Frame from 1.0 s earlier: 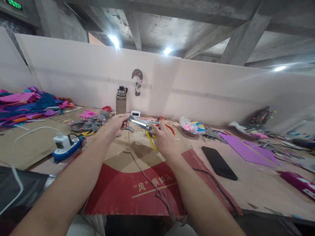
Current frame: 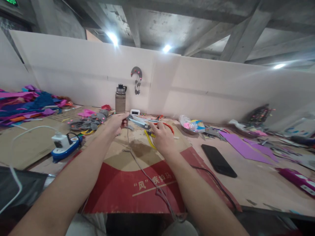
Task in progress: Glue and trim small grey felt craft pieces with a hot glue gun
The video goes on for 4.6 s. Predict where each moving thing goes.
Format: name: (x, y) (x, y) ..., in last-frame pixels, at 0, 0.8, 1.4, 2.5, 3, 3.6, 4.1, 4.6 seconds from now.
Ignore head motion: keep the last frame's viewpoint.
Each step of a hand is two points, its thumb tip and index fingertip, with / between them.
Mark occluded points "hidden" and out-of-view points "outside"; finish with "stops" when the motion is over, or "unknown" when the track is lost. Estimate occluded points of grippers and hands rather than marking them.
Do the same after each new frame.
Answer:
scissors with red and yellow handles: (148, 128) (148, 128) (147, 129) (148, 133) (135, 151) (137, 154) stops
small grey felt star: (130, 117) (130, 116) (129, 117) (125, 114) (132, 113) (145, 119) (147, 121) (139, 117)
short grey string: (128, 134) (129, 134) (128, 134) (128, 132) (128, 133) (140, 134) (139, 136) (130, 137)
left hand: (130, 114)/(129, 116) (130, 114)/(130, 115) (130, 115)/(130, 115) (125, 112)/(124, 113) (130, 113)/(130, 112) (144, 120)/(144, 120) (146, 121)/(143, 123) (139, 117)/(139, 117)
right hand: (155, 133)/(150, 123) (156, 133)/(151, 123) (154, 133)/(149, 124) (153, 138)/(149, 131) (142, 154)/(136, 146) (145, 128)/(146, 124) (138, 137)/(137, 141) (142, 144)/(142, 143)

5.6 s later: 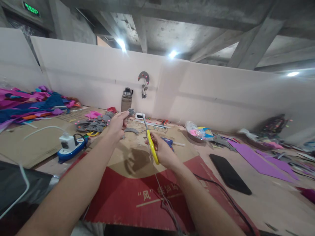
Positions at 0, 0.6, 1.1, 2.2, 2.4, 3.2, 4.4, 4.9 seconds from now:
scissors with red and yellow handles: (149, 134) (148, 137) (149, 138) (151, 136) (151, 139) (143, 154) stops
small grey felt star: (131, 112) (136, 116) (136, 116) (136, 115) (130, 110) (150, 118) (143, 117) (133, 114)
short grey string: (124, 143) (129, 144) (128, 145) (131, 142) (128, 142) (141, 139) (130, 170) (130, 170)
left hand: (130, 112)/(129, 113) (134, 115)/(134, 116) (135, 115)/(135, 117) (134, 115)/(132, 115) (129, 110)/(128, 110) (149, 119)/(148, 119) (143, 118)/(140, 118) (133, 114)/(131, 115)
right hand: (147, 148)/(146, 135) (146, 141)/(142, 139) (146, 140)/(143, 139) (148, 139)/(146, 136) (150, 144)/(149, 141) (146, 138)/(144, 132) (168, 135)/(168, 132) (164, 144)/(169, 144)

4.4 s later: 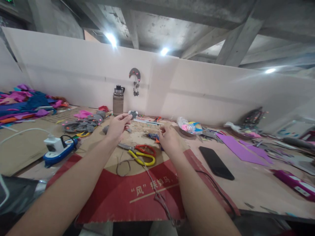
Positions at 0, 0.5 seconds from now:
small grey felt star: (134, 115) (124, 112)
left hand: (134, 116)/(132, 116) (124, 113)/(123, 114)
right hand: (160, 131)/(160, 129) (157, 141)/(162, 140)

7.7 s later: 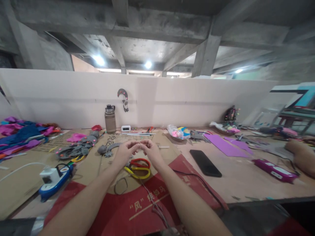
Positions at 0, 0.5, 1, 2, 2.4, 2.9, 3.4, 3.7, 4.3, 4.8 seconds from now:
left hand: (140, 145)/(141, 145) (140, 146)/(139, 150) (141, 148)/(138, 151) (112, 128)/(112, 128) (153, 169)/(152, 165) (141, 147)/(141, 148) (141, 147)/(139, 149) (141, 146)/(138, 148) (143, 147)/(140, 149) (141, 145)/(138, 148)
right hand: (141, 144)/(141, 143) (139, 146)/(139, 146) (140, 148)/(138, 146) (147, 145)/(147, 144) (148, 143)/(148, 142) (143, 147)/(145, 147) (141, 147)/(142, 144) (140, 147)/(140, 144) (142, 147)/(140, 143) (140, 144)/(138, 143)

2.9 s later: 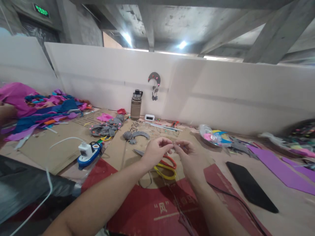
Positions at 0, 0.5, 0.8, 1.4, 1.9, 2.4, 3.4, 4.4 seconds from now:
left hand: (175, 144)/(173, 145) (176, 145)/(170, 145) (175, 144)/(169, 145) (176, 145)/(171, 146) (175, 142)/(170, 145) (170, 139)/(167, 141) (171, 145)/(167, 141) (160, 138)/(159, 138)
right hand: (175, 144)/(176, 144) (172, 144)/(172, 140) (172, 143)/(171, 139) (173, 144)/(171, 139) (175, 142)/(171, 139) (174, 143)/(174, 146) (172, 146)/(170, 147) (168, 149)/(164, 149)

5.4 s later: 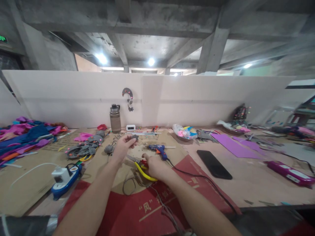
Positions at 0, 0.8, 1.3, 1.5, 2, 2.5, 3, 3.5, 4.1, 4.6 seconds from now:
scissors with red and yellow handles: (141, 165) (157, 142) (162, 143) (160, 144) (151, 149) (148, 151) (147, 152) (149, 151) (151, 150) (153, 148)
small grey felt star: (135, 138) (139, 138) (149, 143) (147, 145) (138, 138) (137, 138) (137, 138) (137, 139) (137, 139) (140, 138)
left hand: (136, 139)/(136, 138) (139, 140)/(139, 140) (147, 144)/(147, 142) (147, 145)/(146, 146) (137, 137)/(137, 137) (137, 138)/(135, 138) (137, 138)/(136, 138) (138, 138)/(137, 138) (138, 138)/(136, 137) (142, 140)/(141, 141)
right hand: (147, 170)/(144, 158) (150, 144)/(151, 138) (151, 144)/(154, 136) (150, 146)/(153, 136) (144, 154)/(144, 146) (143, 155)/(142, 152) (142, 156)/(142, 152) unknown

